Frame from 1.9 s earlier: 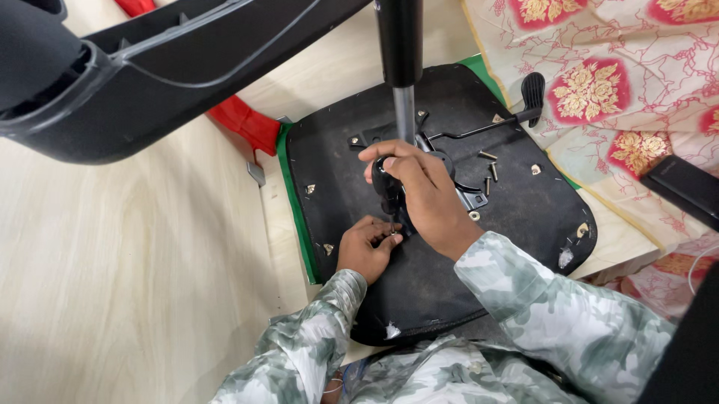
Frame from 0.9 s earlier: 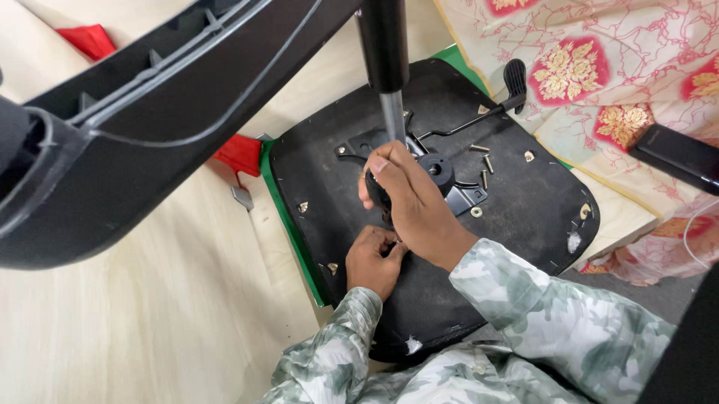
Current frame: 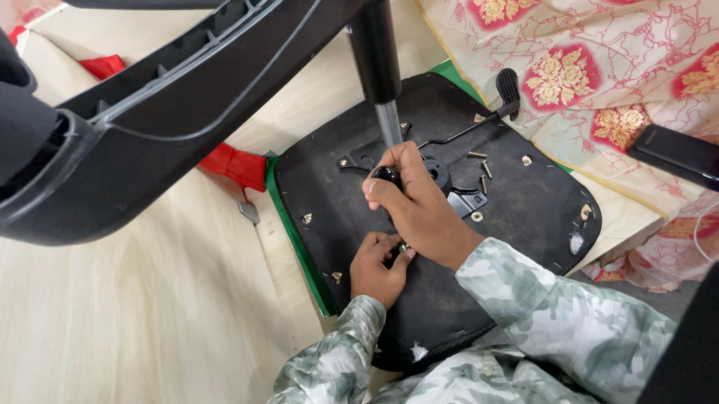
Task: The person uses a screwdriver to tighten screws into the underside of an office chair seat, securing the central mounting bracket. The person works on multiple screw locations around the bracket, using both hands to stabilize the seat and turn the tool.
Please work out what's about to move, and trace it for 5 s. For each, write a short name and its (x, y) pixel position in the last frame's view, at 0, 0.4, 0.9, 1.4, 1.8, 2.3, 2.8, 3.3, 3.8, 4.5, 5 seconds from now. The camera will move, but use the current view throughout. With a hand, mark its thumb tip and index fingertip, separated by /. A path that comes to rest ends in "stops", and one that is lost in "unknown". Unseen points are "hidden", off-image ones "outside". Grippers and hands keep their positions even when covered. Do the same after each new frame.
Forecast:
black-handled screwdriver: (388, 185) (387, 199) (391, 209) (387, 213) (388, 210) (389, 204) (394, 200) (379, 206) (379, 215) (379, 221) (384, 214)
left hand: (412, 254)/(404, 238) (411, 251)/(400, 246) (403, 255)/(399, 242) (406, 253)/(395, 251) (409, 256)/(394, 245) (404, 250)/(395, 245) (406, 255)/(402, 245) (412, 257)/(399, 246) (409, 253)/(395, 253) (405, 256)/(400, 246) (410, 255)/(398, 244)
right hand: (373, 184)/(382, 175) (380, 178)/(362, 178) (394, 169)/(379, 171) (376, 189)/(368, 182) (391, 171)/(377, 181) (389, 176)/(371, 176) (401, 158)/(384, 164) (361, 190)/(367, 178) (380, 193)/(368, 189) (366, 188)/(367, 183) (382, 189)/(367, 190)

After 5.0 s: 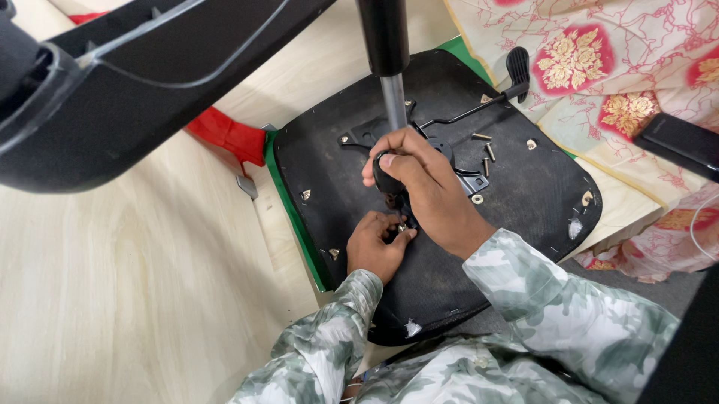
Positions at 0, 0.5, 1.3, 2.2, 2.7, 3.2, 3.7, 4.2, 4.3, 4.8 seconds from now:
black-handled screwdriver: (390, 185) (393, 179) (403, 185) (397, 180) (395, 185) (394, 182) (382, 184) (388, 184) (390, 185) (405, 178)
right hand: (390, 159)/(373, 161) (409, 130)/(381, 146) (412, 136)/(388, 153) (410, 146)/(383, 152) (391, 146)/(385, 146) (388, 153)/(375, 137) (383, 141)/(364, 158) (378, 160)/(371, 150) (383, 163)/(371, 158) (424, 142)/(395, 149)

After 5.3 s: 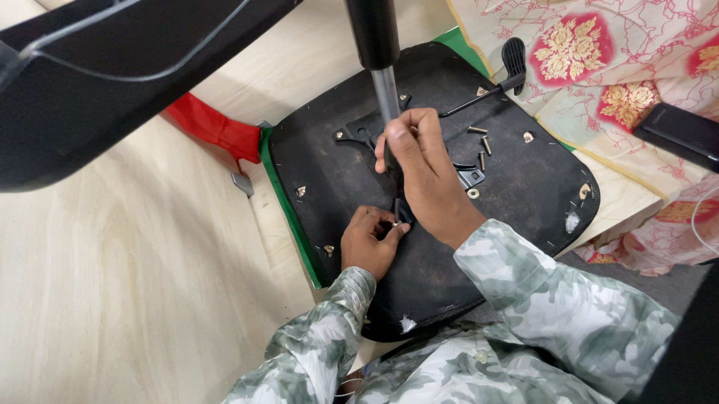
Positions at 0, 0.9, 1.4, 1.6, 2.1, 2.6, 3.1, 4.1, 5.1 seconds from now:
black-handled screwdriver: (394, 174) (398, 173) (388, 183) (382, 180) (371, 184) (369, 180) (377, 172) (378, 183) (413, 157)
right hand: (397, 126)/(391, 134) (388, 146)/(391, 137) (382, 156)/(379, 141) (383, 156)/(367, 149) (362, 176)/(354, 167) (369, 145)/(347, 159) (362, 155)/(364, 148) (375, 156)/(364, 149) (427, 107)/(412, 105)

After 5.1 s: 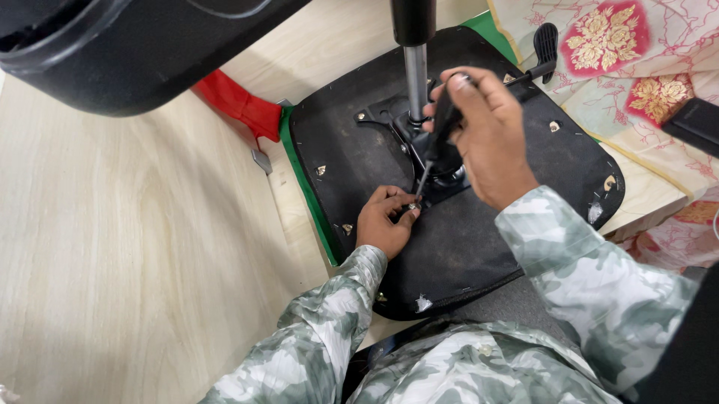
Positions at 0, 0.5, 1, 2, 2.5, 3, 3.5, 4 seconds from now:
black-handled screwdriver: (440, 132) (521, 182) (507, 185) (507, 186) (504, 183) stops
metal screw: (412, 206) (415, 207) (418, 205) (418, 201) (422, 192) (425, 193) (424, 200) (420, 195)
left hand: (418, 213)/(419, 196) (421, 212)/(419, 201) (424, 208)/(417, 204) (423, 203)/(421, 195) (424, 195)/(423, 187) (428, 198)/(427, 187) (428, 206)/(427, 194) (423, 198)/(424, 190)
right hand: (460, 81)/(443, 79) (592, 141)/(568, 147) (557, 148)/(543, 157) (557, 148)/(546, 154) (545, 148)/(541, 151) (543, 143)/(538, 148) stops

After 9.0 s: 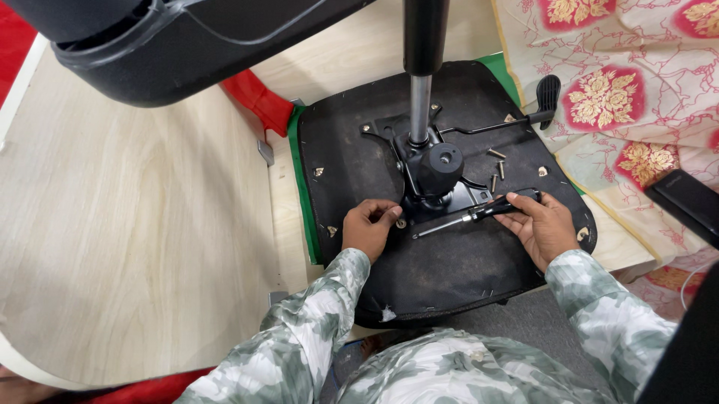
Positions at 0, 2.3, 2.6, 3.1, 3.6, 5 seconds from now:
black-handled screwdriver: (477, 213) hidden (599, 63) (437, 216) (357, 170) (310, 179)
metal screw: (399, 211) (417, 204) stops
left hand: (398, 209)/(397, 208) (403, 216)/(404, 214) (403, 215)/(405, 215) (384, 205)/(389, 188) (363, 223)/(359, 210) (335, 227)/(336, 224)
right hand: (516, 195)/(515, 196) outside (637, 35)/(558, 27) (469, 220)/(475, 208) (347, 177)/(353, 145) (297, 188)/(298, 156)

